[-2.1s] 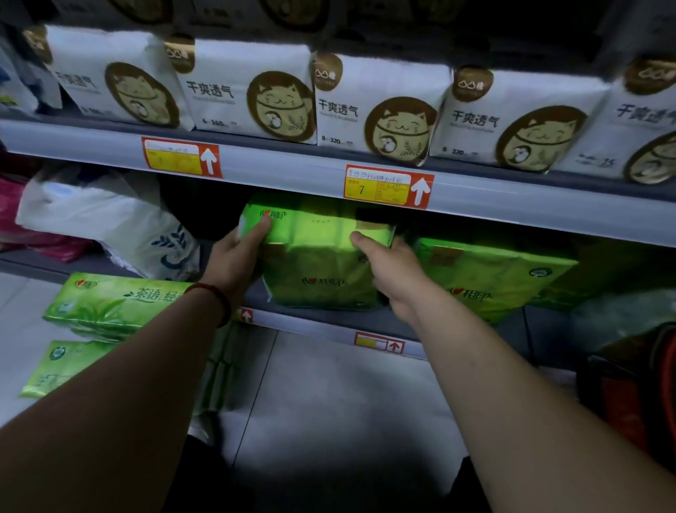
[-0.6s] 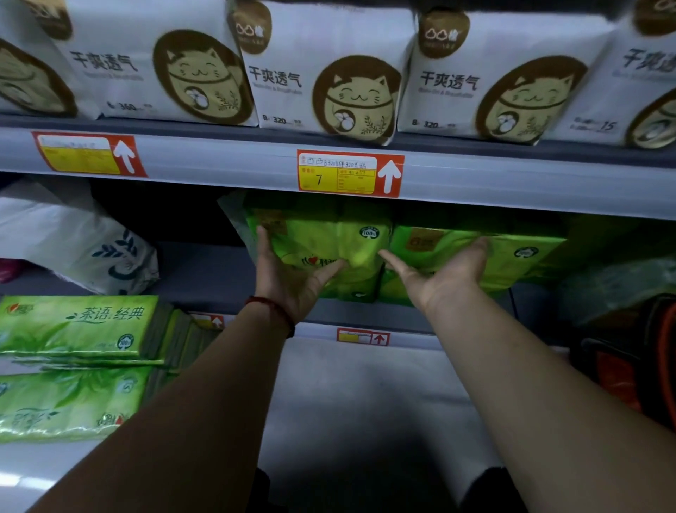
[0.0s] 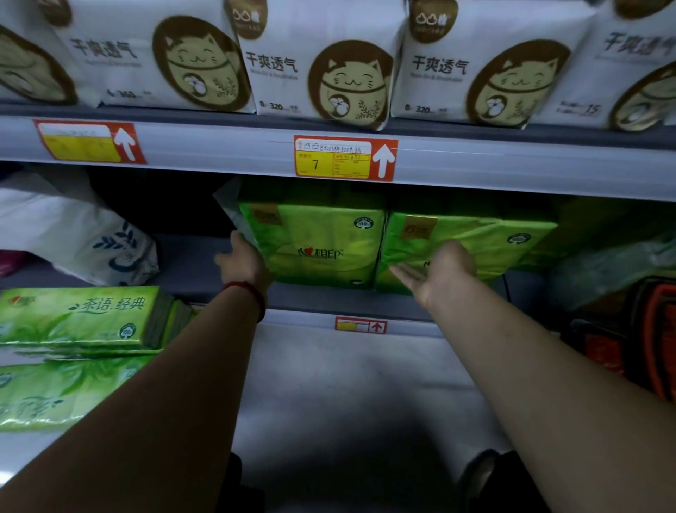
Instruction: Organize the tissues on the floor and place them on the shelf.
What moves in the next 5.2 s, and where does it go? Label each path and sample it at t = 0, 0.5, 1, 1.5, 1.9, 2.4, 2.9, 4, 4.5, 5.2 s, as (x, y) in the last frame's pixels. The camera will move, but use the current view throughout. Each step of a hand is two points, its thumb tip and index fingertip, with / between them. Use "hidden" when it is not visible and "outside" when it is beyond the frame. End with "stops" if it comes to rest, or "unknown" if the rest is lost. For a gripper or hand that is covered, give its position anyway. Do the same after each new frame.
large green tissue multipack: (313, 239) (328, 237) stops
slim green tissue pack: (79, 317) (79, 317) (79, 317) (79, 317) (79, 317) (78, 316) outside outside outside outside
left hand: (245, 232)/(240, 247) (256, 226)/(278, 226) (229, 275)/(206, 251) (17, 389)/outside outside (72, 335)/(63, 279) outside outside outside outside
right hand: (439, 250)/(433, 254) (406, 249)/(406, 249) (345, 252)/(363, 232) (121, 372)/(148, 283) (75, 384)/(86, 308) (126, 351)/(131, 275) (29, 356)/outside (4, 240)/(36, 232) outside outside

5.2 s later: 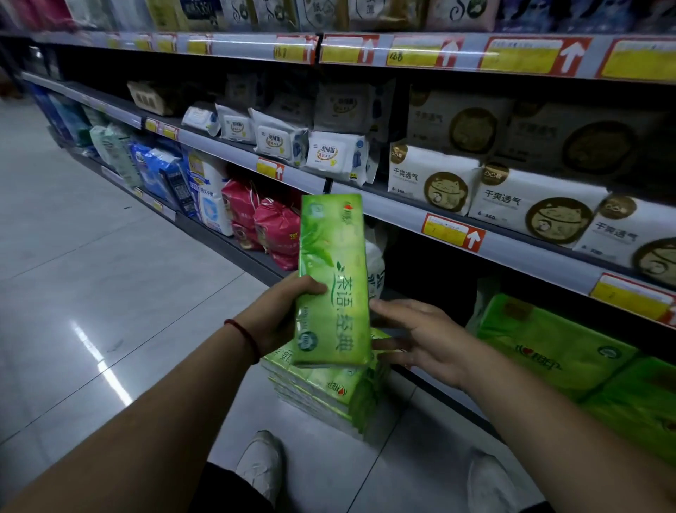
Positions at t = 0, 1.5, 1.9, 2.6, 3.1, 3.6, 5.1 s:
slim green tissue pack: (333, 280) (443, 308) (449, 310) (453, 311) (451, 322) stops
slim green tissue pack: (317, 379) (317, 379) (317, 379) (317, 379) (317, 379) (306, 358) (265, 259)
left hand: (328, 291)/(339, 285) (434, 316)/(427, 314) (434, 318)/(430, 318) (425, 331)/(428, 320) (367, 310)/(370, 299) (280, 355)/(269, 360) (221, 264)/(230, 262)
right hand: (367, 304)/(371, 308) (431, 320)/(437, 330) (437, 335)/(441, 343) (436, 333)/(436, 329) (389, 330)/(405, 314) (340, 370)/(350, 377) (350, 254)/(342, 259)

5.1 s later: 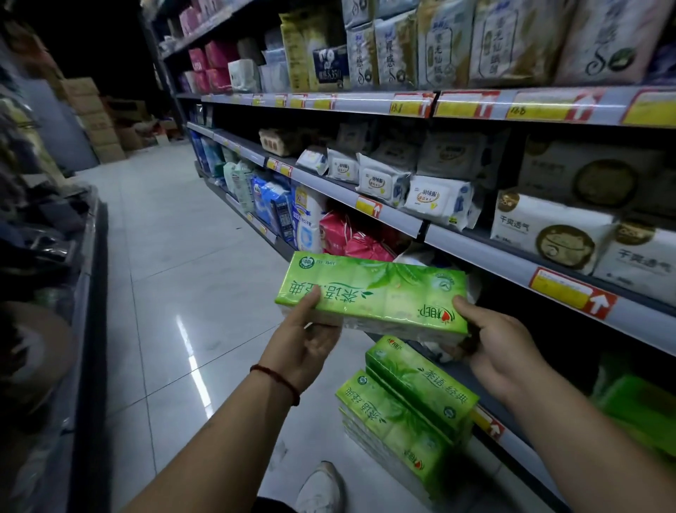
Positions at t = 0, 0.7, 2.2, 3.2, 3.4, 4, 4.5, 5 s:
slim green tissue pack: (372, 295) (341, 298) (409, 312) (450, 336) (473, 349) (500, 355) (508, 359) (518, 359)
left hand: (326, 292)/(332, 292) (329, 306)/(330, 303) (337, 309)/(343, 310) (415, 343)/(406, 355) (442, 353)/(430, 367) (483, 360)/(479, 365) (504, 360)/(480, 365) (493, 371)/(493, 368)
right hand: (449, 300)/(439, 304) (408, 323)/(429, 324) (419, 336)/(415, 328) (434, 363)/(441, 355) (461, 369)/(472, 367) (491, 362)/(508, 363) (506, 374)/(521, 379) (508, 391)/(510, 385)

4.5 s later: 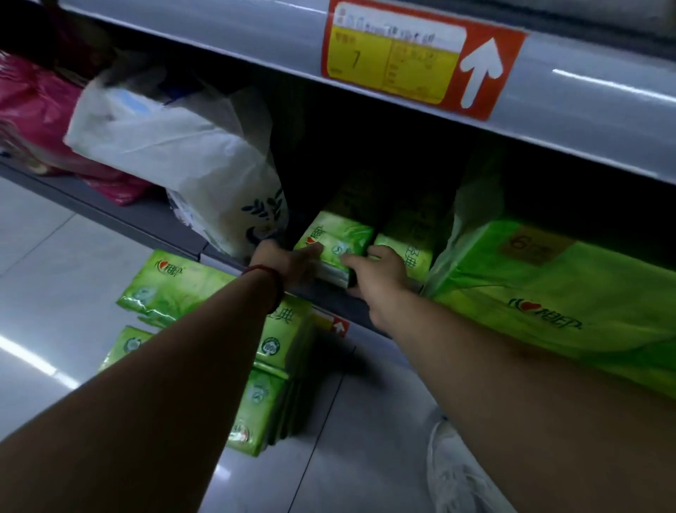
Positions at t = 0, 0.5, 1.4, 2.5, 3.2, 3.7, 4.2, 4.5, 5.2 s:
slim green tissue pack: (211, 301) (211, 301) (211, 317) hidden hidden hidden hidden hidden hidden
left hand: (333, 239)/(307, 253) (324, 258)/(324, 251) (152, 294)/(135, 296) unknown
right hand: (340, 256)/(359, 253) (346, 276)/(348, 264) (274, 306)/(285, 313) unknown

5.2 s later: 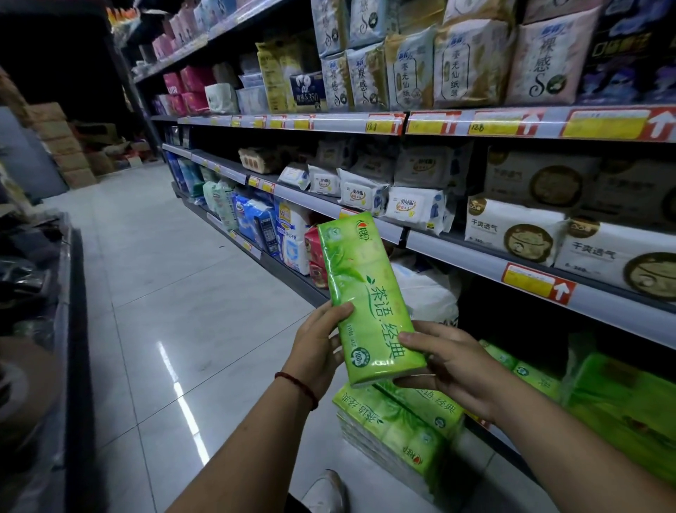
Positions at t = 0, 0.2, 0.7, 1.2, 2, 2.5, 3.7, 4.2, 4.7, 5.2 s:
slim green tissue pack: (370, 299) (378, 303) (391, 310) (431, 330) (521, 376) (540, 364) (541, 371) stops
slim green tissue pack: (388, 425) (388, 425) (388, 425) (388, 425) (388, 425) (388, 425) (388, 425) (388, 425) (382, 424) (391, 334)
left hand: (358, 310)/(355, 306) (363, 313)/(368, 319) (380, 340)/(382, 337) (417, 347)/(414, 367) (506, 371)/(497, 371) (513, 381)/(518, 378) (461, 378)/(465, 366) (358, 379)/(338, 374) (358, 387)/(346, 392) (327, 334)/(327, 335)
right hand: (400, 339)/(396, 328) (403, 345)/(398, 337) (407, 329)/(404, 329) (438, 358)/(439, 349) (519, 392)/(527, 394) (533, 374)/(533, 389) (493, 382)/(511, 379) (425, 426)/(437, 431) (417, 422)/(422, 426) (430, 309)/(439, 317)

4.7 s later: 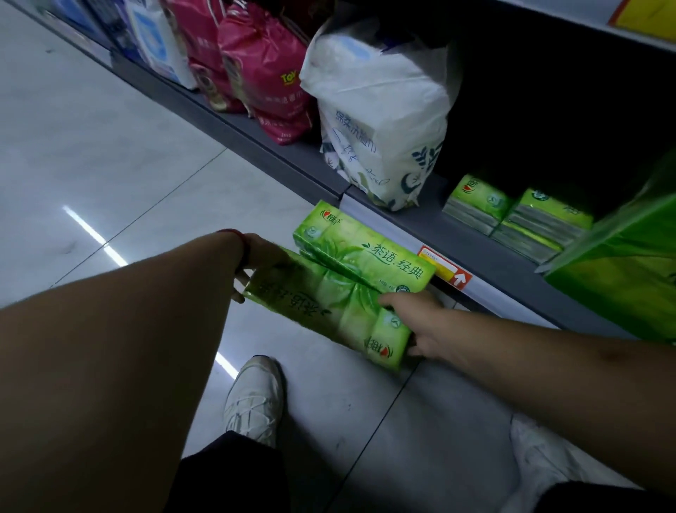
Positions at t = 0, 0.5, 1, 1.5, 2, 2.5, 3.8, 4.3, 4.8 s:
slim green tissue pack: (327, 309) (338, 184) (245, 85) (175, 62) (203, 107) (438, 82) (372, 120) (438, 156) (463, 163)
left hand: (289, 265)/(274, 270) (167, 199)/(183, 200) outside/(138, 87) (153, 113)/(176, 105) (132, 83)/(189, 100) (222, 88)/(247, 173) (136, 76)/(187, 119) (315, 147)/(319, 167) (437, 254)/(397, 230)
right hand: (377, 301)/(382, 304) (449, 102)/(464, 129) outside/(482, 45) (380, 156)/(392, 171) (342, 156)/(387, 135) (428, 162)/(406, 152) (509, 140)/(492, 151) (447, 206)/(431, 235) (456, 221)/(462, 212)

